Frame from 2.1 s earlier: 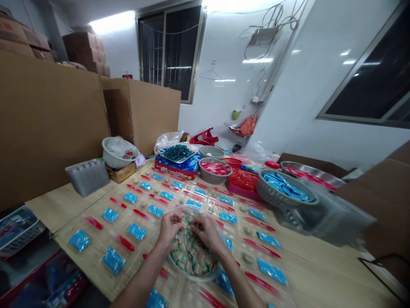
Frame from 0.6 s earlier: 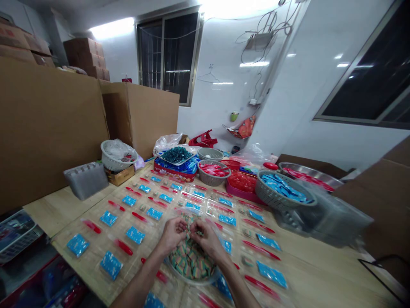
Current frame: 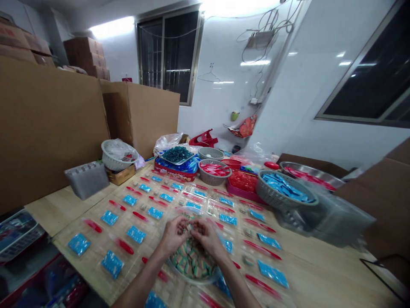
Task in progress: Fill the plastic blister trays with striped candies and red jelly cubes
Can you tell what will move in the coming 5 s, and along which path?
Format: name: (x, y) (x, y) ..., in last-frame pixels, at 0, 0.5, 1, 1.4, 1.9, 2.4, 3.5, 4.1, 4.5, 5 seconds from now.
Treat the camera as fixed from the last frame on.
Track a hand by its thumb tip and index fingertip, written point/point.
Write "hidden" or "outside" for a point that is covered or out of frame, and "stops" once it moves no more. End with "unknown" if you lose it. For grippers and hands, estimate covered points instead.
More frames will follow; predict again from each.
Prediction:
green-striped tan candy: (190, 228) (188, 227) (186, 226) (163, 222) hidden hidden hidden hidden hidden hidden
left hand: (188, 233)/(191, 222) (185, 235)/(188, 220) (184, 230)/(181, 225) (165, 226)/(160, 226) (105, 239)/(109, 234) (110, 242)/(123, 228) (119, 223)/(126, 220) (182, 235)/(186, 231) (182, 231)/(185, 229) (186, 229)/(186, 224)
right hand: (189, 231)/(189, 226) (189, 235)/(188, 232) (185, 229)/(186, 225) (163, 224)/(168, 221) (128, 221)/(127, 218) (125, 222)/(122, 222) (177, 206)/(175, 207) (197, 235)/(193, 236) (196, 231)/(192, 231) (190, 231)/(185, 232)

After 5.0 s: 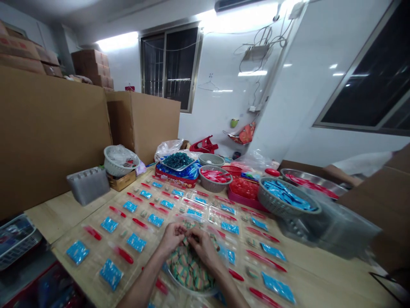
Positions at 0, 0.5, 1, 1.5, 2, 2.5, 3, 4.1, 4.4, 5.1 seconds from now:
right hand: (191, 239)/(186, 240) (197, 238)/(191, 236) (195, 237)/(193, 240) (193, 233)/(196, 235) (194, 234)/(194, 237) (201, 230)/(202, 235) (192, 234)/(192, 238) (192, 233)/(191, 236) (192, 236)/(190, 231) (190, 236)/(190, 238)

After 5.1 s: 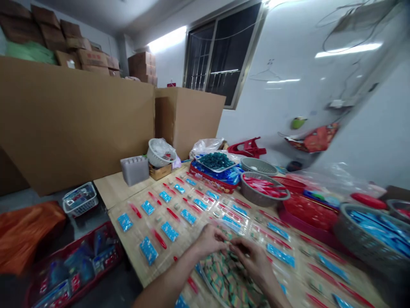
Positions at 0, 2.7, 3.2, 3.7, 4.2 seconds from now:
left hand: (237, 249)/(234, 247) (136, 195)/(140, 190) (155, 194)/(158, 192) stops
right hand: (230, 245)/(229, 248) (164, 183)/(166, 183) (161, 186)/(158, 184) (161, 187)/(159, 187) (163, 186)/(161, 188)

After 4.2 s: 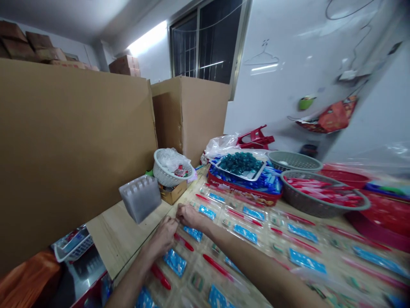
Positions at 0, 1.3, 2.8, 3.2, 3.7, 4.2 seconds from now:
left hand: (171, 236)/(179, 233) (290, 287)/(282, 265) outside outside outside outside
right hand: (182, 218)/(179, 220) outside outside outside outside outside

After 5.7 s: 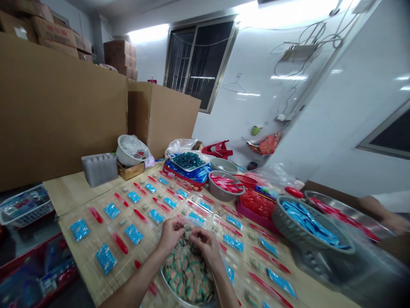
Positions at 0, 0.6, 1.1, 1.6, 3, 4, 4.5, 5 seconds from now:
left hand: (186, 230)/(187, 228) (192, 235)/(190, 230) (190, 233)/(189, 229) (193, 238)/(191, 234) (74, 246)/(79, 242) (87, 245)/(93, 244) (164, 233)/(169, 233) (184, 233)/(184, 237)
right hand: (190, 236)/(190, 235) (191, 231)/(193, 234) (192, 232)/(192, 227) (192, 236)/(192, 234) (97, 238)/(93, 239) (106, 240)/(103, 235) (186, 255)/(177, 247) (185, 256)/(180, 251)

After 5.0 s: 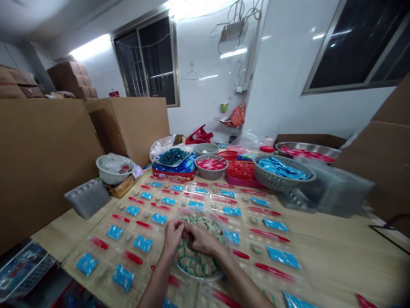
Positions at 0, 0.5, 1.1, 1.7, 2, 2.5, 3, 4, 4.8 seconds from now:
right hand: (192, 243)/(187, 241) (191, 232)/(188, 229) (190, 226)/(191, 222) (191, 229)/(190, 227) (191, 228)/(189, 225) (192, 227)/(190, 228) (196, 237)/(192, 238) (192, 228)/(193, 229) (196, 222)/(196, 221)

